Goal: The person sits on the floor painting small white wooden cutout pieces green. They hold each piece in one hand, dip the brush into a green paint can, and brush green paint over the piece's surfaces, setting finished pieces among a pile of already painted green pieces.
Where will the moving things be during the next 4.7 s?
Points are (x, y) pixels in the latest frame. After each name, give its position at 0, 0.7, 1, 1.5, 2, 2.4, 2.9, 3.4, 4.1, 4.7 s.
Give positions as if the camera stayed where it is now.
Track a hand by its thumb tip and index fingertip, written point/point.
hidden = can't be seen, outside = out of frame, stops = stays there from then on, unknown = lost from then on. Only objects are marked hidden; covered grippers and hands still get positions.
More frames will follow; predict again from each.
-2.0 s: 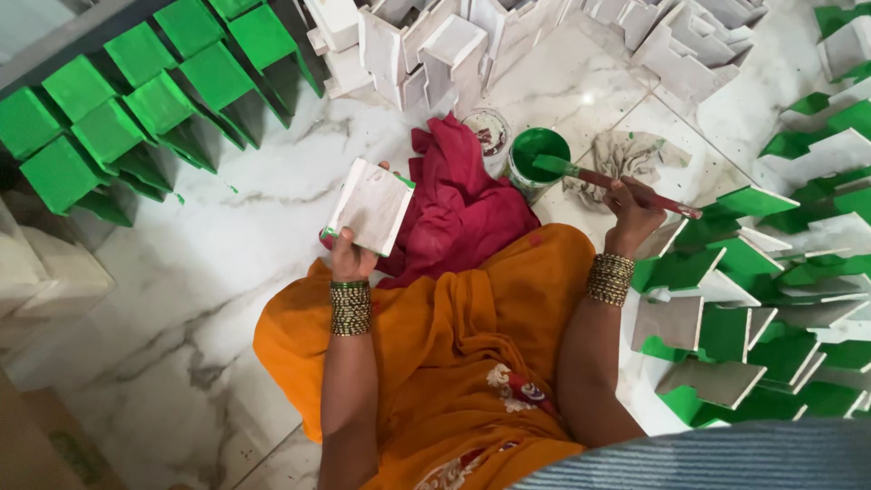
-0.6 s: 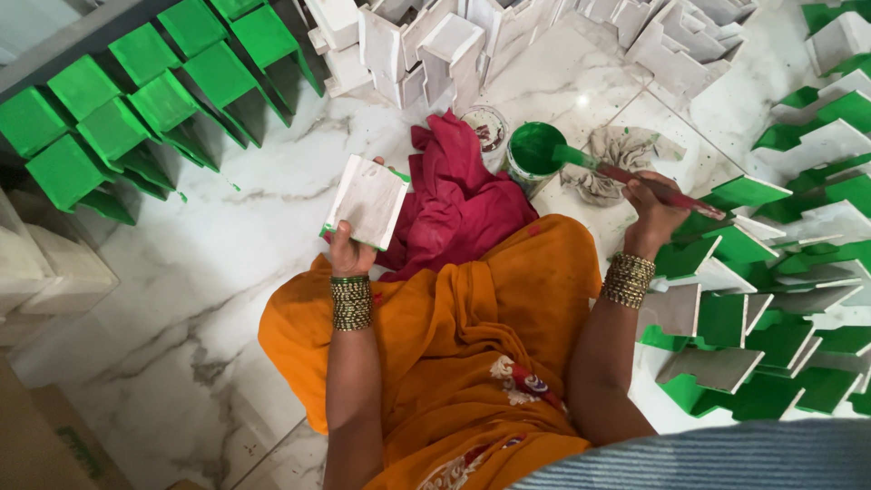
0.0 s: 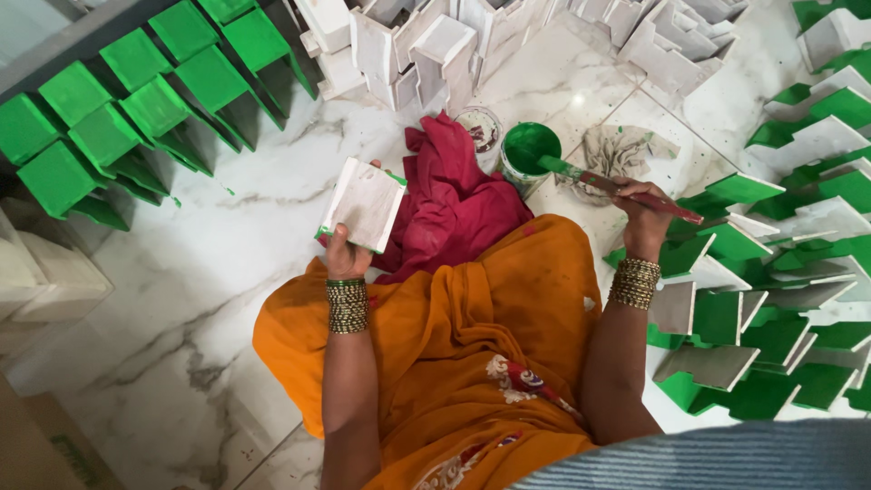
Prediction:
red-handled paintbrush: (619, 189) (620, 182) (599, 187) (611, 189) (618, 185) (623, 186) (612, 192) (619, 194) (630, 198) (623, 190)
right hand: (614, 198)/(624, 189) (613, 190)/(615, 186) (594, 190)/(589, 196) (604, 193)/(602, 196) (610, 185)/(629, 175) (615, 190)/(633, 177) (602, 203)/(608, 195) (608, 202)/(616, 194) (610, 203)/(614, 189) (612, 186)/(624, 177)

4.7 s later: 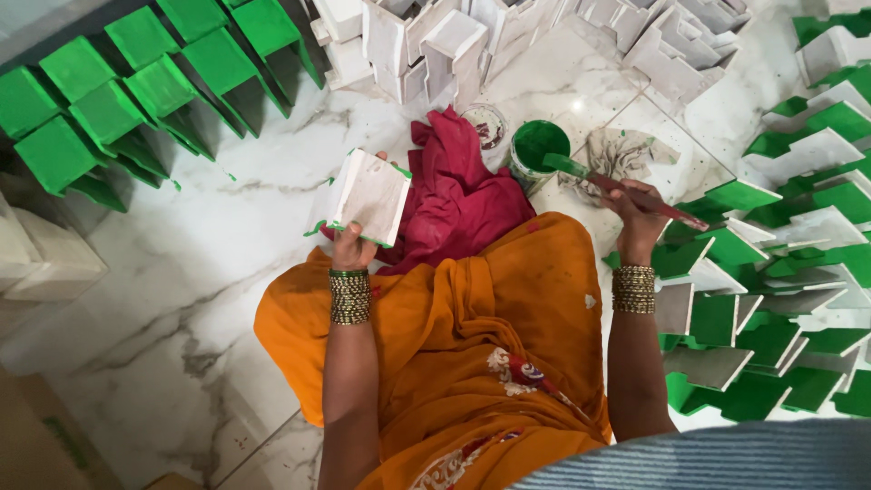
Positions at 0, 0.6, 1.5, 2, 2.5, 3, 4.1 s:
white and green wooden cutout holder: (363, 199) (371, 201) (376, 203) (378, 202) (363, 201) (406, 184) (426, 182)
red-handled paintbrush: (625, 192) (625, 188) (620, 188) (618, 184) (619, 186) (631, 179) (574, 218)
left hand: (356, 220)/(359, 182) (371, 225)/(373, 183) (382, 220)/(386, 193) (385, 221)/(389, 188) (441, 230)/(426, 226) (441, 212)/(429, 166) (425, 195)/(428, 162)
right hand: (614, 188)/(626, 179) (626, 177)/(630, 172) (625, 176)/(626, 174) (620, 173)/(623, 172) (619, 179)/(623, 177) (626, 171)/(636, 164) (558, 228)/(571, 212)

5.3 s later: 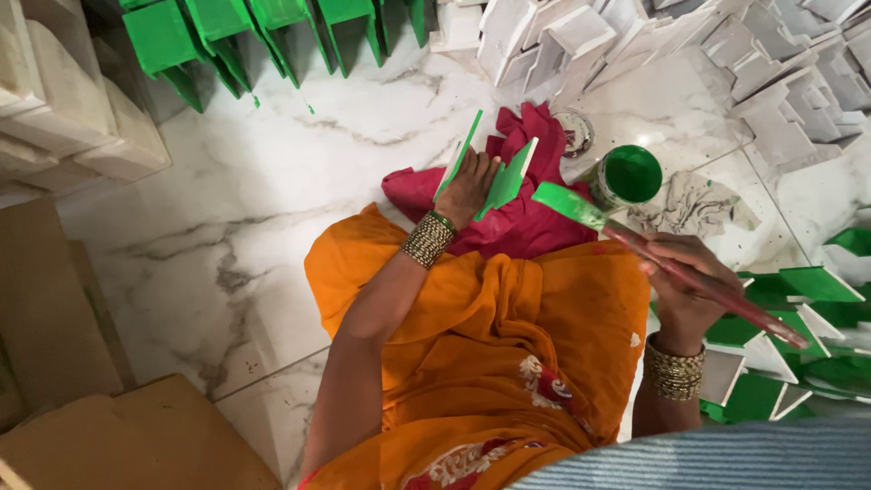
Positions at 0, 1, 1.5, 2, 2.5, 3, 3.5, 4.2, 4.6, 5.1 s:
white and green wooden cutout holder: (487, 170) (494, 177) (493, 177) (490, 180) (462, 157) (438, 160) (427, 160) (445, 162) (457, 160) (469, 161)
red-handled paintbrush: (664, 263) (664, 248) (653, 235) (652, 228) (667, 208) (653, 214) (665, 237) (682, 244) (647, 200) (555, 192)
left hand: (483, 186)/(496, 155) (491, 188)/(504, 160) (489, 190)/(504, 160) (488, 192)/(504, 163) (478, 213)/(481, 188) (457, 211)/(469, 184) (452, 209)/(475, 169) (463, 218)/(470, 195) (487, 217)/(475, 210) (501, 217)/(492, 211)
right hand: (638, 257)/(656, 245) (643, 247)/(661, 233) (632, 232)/(651, 219) (633, 225)/(652, 209) (676, 210)/(680, 198) (678, 224)/(677, 215) (676, 234)/(680, 227) (690, 229)/(695, 224) (666, 212)/(666, 202) (573, 201)/(574, 185)

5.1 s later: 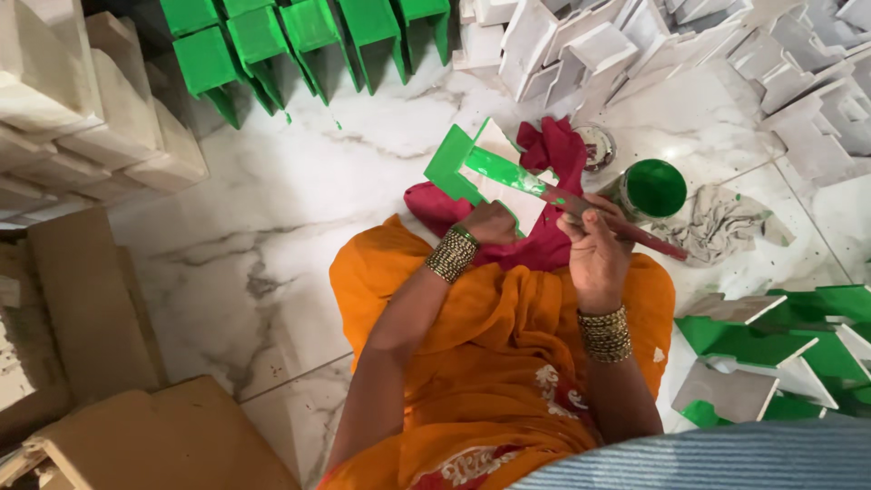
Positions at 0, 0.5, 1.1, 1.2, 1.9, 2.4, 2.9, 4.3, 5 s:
red-handled paintbrush: (574, 204) (598, 225) (595, 228) (599, 225) (587, 224) (628, 238) (586, 211) (622, 236) (630, 216)
left hand: (521, 229)/(512, 223) (526, 226)/(526, 203) (529, 218)/(543, 182) (531, 217)/(545, 181) (525, 219)/(536, 193) (520, 222)/(521, 204) (524, 228)/(543, 187) (513, 225)/(516, 209) (500, 227)/(509, 208)
right hand: (592, 214)/(594, 197) (610, 231)/(611, 217) (605, 235)/(611, 222) (609, 236)/(613, 222) (597, 235)/(603, 222) (632, 243)/(639, 230) (591, 216)/(597, 204) (627, 241)/(635, 230) (659, 235)/(651, 222)

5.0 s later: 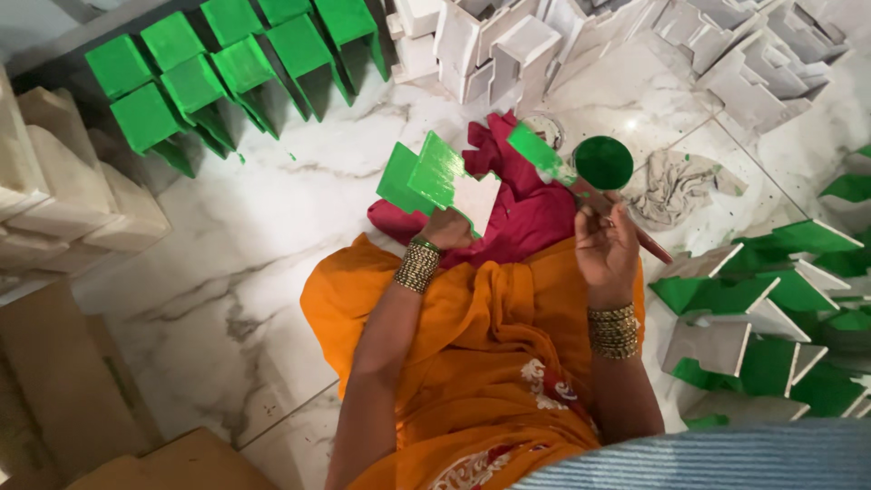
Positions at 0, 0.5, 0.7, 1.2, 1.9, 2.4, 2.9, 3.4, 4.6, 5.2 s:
white and green wooden cutout holder: (438, 182) (439, 181) (435, 178) (437, 178) (397, 181) (383, 181) (381, 184) (386, 184) (428, 183) (422, 182)
red-handled paintbrush: (589, 193) (530, 210) (567, 222) (563, 221) (686, 271) (690, 276) (767, 267) (808, 257) (547, 222) (587, 227)
left hand: (472, 226)/(478, 206) (485, 222)/(494, 186) (481, 223)/(487, 195) (484, 223)/(495, 190) (451, 238)/(445, 212) (434, 236)/(433, 204) (433, 238)/(425, 219) (437, 235)/(435, 205) (482, 243)/(485, 196) (478, 244)/(477, 206)
right hand: (620, 207)/(610, 195) (543, 215)/(540, 202) (577, 222)/(575, 212) (566, 223)/(569, 213) (712, 291)/(725, 266) (711, 293)/(734, 287) (791, 278)/(799, 282) (828, 274)/(842, 260) (542, 234)/(552, 209) (574, 235)/(582, 212)

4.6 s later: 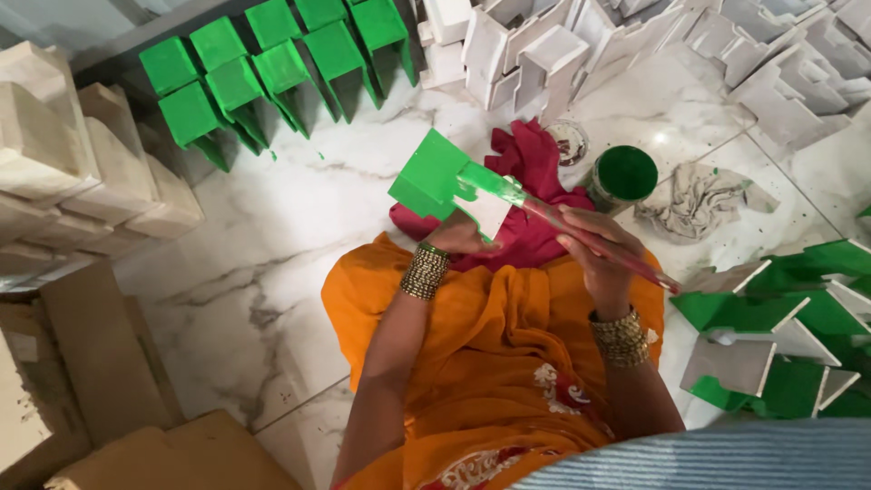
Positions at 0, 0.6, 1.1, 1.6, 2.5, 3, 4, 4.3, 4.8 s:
white and green wooden cutout holder: (449, 186) (444, 185) (410, 186) (403, 180) (399, 154) (399, 156) (401, 154) (400, 151) (437, 169)
red-handled paintbrush: (565, 227) (606, 234) (563, 210) (565, 203) (549, 187) (546, 186) (547, 185) (551, 192) (618, 222)
left hand: (500, 248)/(505, 201) (495, 249)/(496, 211) (452, 242)/(442, 225) (447, 238)/(457, 203) (446, 223)/(449, 193) (443, 222)/(455, 183) (452, 221)/(448, 191) (456, 223)/(443, 199) (495, 229)/(480, 201)
right hand: (560, 239)/(571, 214) (592, 242)/(601, 218) (577, 229)/(581, 214) (587, 228)/(593, 210) (572, 218)/(579, 202) (570, 216)/(577, 197) (572, 217)/(578, 199) (575, 236)/(579, 213) (638, 245)/(646, 224)

